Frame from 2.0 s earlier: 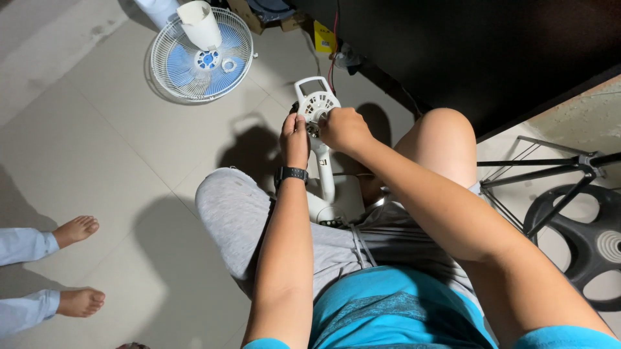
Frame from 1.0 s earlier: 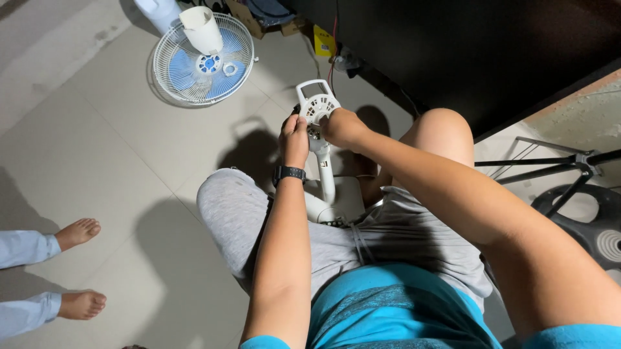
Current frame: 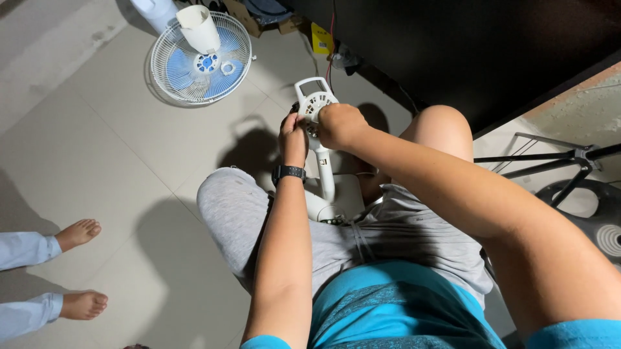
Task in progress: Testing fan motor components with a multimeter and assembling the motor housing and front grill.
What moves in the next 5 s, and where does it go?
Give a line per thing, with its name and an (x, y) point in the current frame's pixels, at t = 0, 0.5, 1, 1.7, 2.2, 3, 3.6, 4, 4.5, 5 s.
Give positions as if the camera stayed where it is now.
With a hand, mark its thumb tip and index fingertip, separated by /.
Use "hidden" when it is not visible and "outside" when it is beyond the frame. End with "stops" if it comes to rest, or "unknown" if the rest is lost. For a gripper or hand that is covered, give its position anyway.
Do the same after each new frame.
white fan body with motor and base: (319, 145) (322, 145) (326, 146) (331, 141) (324, 154) (326, 158) (278, 131) (244, 116) (225, 140) (209, 124)
flat metal strip tool: hidden hidden (341, 92) (346, 106) outside hidden hidden hidden hidden hidden
left hand: (302, 115)/(304, 113) (304, 113)/(305, 111) (303, 116)/(304, 112) (304, 117)/(304, 113) (302, 131)/(298, 133) (307, 138)/(306, 134) (261, 126)/(257, 121) (227, 107)/(218, 102) (207, 131)/(199, 131) (200, 125)/(194, 123)
right hand: (323, 131)/(334, 129) (324, 125)/(334, 134) (350, 110)/(350, 106) (339, 116)/(341, 124) outside (331, 134)/(325, 127) (282, 117)/(281, 98) (255, 102)/(252, 78) (262, 108)/(264, 103) (238, 100)/(239, 98)

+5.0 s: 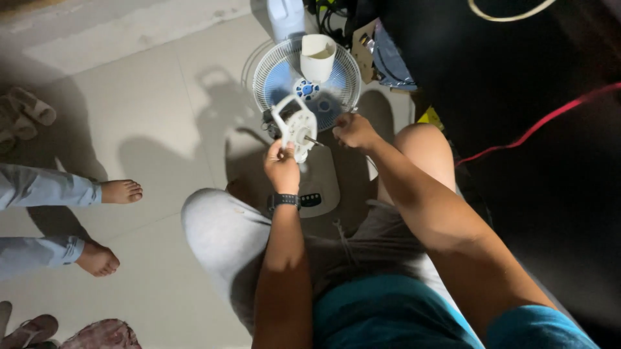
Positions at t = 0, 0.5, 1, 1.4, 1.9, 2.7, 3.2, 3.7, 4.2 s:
white fan body with motor and base: (303, 155) (318, 169) stops
white cup-shaped motor cover: (317, 58) (317, 58) (322, 60) (346, 72) (384, 121) (371, 162) stops
left hand: (291, 144)/(286, 140) (275, 131)/(267, 120) (278, 140)/(277, 126) (277, 131)/(278, 122) (285, 127)/(294, 119) (283, 125)/(288, 117) (290, 121)/(298, 116) (286, 120)/(296, 115) (283, 129)/(286, 124)
right hand: (336, 131)/(336, 126) (329, 114)/(330, 110) (329, 90)/(328, 77) (347, 101)/(351, 101) (380, 145)/(384, 145) (356, 133)/(353, 131) (336, 125)/(334, 126) (362, 133)/(365, 142) (347, 138)/(349, 140)

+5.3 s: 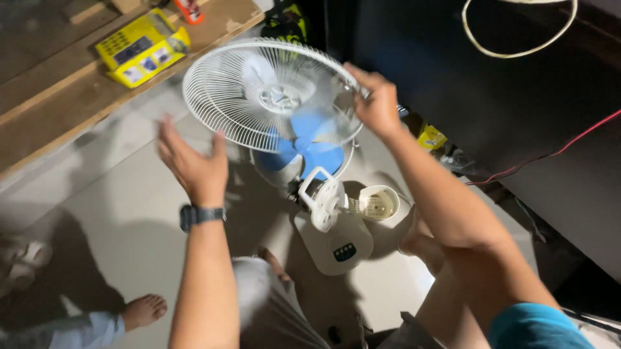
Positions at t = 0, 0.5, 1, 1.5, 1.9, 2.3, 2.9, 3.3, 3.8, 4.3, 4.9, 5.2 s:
white wire rear fan grill: (276, 96) (235, 148) (317, 220) (344, 219) (335, 196) (333, 185) (329, 179) (331, 177) (330, 172) (323, 169) (322, 174) (324, 182)
white plastic lock nut ring: hidden hidden hidden hidden (392, 183) (360, 183) hidden hidden hidden hidden hidden hidden
left hand: (222, 136)/(170, 117) (84, 179)/(77, 159) (209, 247)/(212, 235) (273, 196)/(276, 182) (270, 197)/(270, 185) (262, 190)/(268, 179) (255, 187)/(262, 178) (259, 182)/(265, 174) (264, 163)/(267, 157) (246, 169)/(245, 159) (248, 180)/(244, 163) (249, 183)/(245, 166)
right hand: (359, 97)/(345, 66) (366, 56)/(360, 57) (379, 92)/(373, 94) (355, 127)/(343, 117) (380, 184)/(381, 169) (352, 185)/(351, 175) (342, 193)/(333, 173) (340, 193)/(332, 174) (338, 196)/(325, 179) (377, 176)/(393, 170) (346, 205)/(351, 194) (344, 190)/(348, 170)

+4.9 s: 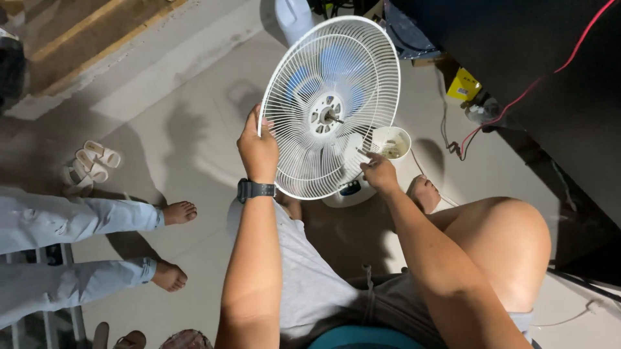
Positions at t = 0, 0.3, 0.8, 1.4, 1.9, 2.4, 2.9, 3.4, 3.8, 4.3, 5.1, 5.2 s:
white plastic lock nut ring: hidden hidden hidden hidden (355, 139) (333, 128) (329, 120) (329, 121) (329, 119) (361, 127) (347, 124) (341, 125)
left hand: (261, 119)/(259, 104) (261, 120)/(259, 105) (255, 120)/(254, 105) (253, 113)/(254, 97) (251, 114)/(252, 97) (259, 115)/(260, 99) (267, 116)/(267, 97) (271, 137)/(269, 124) (268, 136)/(270, 123) (265, 135)/(266, 122) stops
right hand: (362, 164)/(368, 154) (358, 144)/(364, 125) (363, 167)/(379, 161) (356, 172)/(368, 167) (348, 142)/(350, 131) (335, 141)/(332, 126) (324, 133)/(336, 115) (323, 127)/(332, 112) (322, 124)/(330, 108) (370, 116)/(365, 109) (331, 129)/(345, 109) (325, 130)/(339, 110)

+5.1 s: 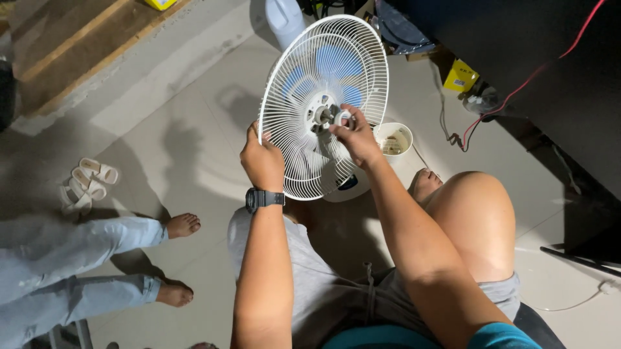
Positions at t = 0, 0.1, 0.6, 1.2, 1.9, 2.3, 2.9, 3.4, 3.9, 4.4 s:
white plastic lock nut ring: (343, 119) (336, 120) (325, 117) stops
right hand: (327, 125)/(340, 104) (321, 126)/(334, 105) (314, 132)/(324, 103) (320, 109)/(330, 117) (322, 126)/(325, 102) (319, 126)/(327, 101) (322, 108)/(329, 123) (343, 96)/(346, 107) (335, 106)/(336, 117) (339, 105)/(340, 125)

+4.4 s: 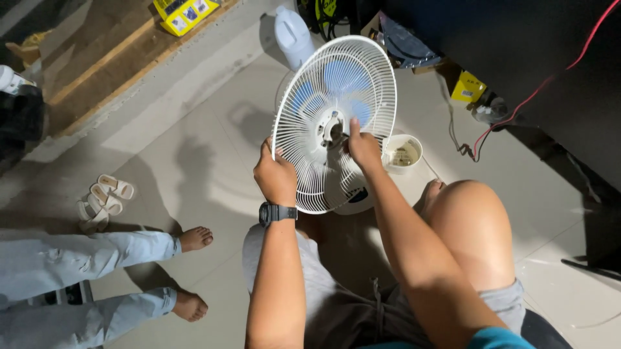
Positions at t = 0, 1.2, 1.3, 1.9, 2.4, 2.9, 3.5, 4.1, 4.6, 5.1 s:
right hand: (348, 119)/(349, 139) (331, 134)/(344, 126) (331, 131)/(344, 132) (331, 133)/(344, 125) (333, 133)/(341, 125) (334, 129)/(343, 124) (328, 139)/(343, 124) (325, 129)/(343, 119) (330, 125)/(341, 122) (327, 136)/(338, 119)

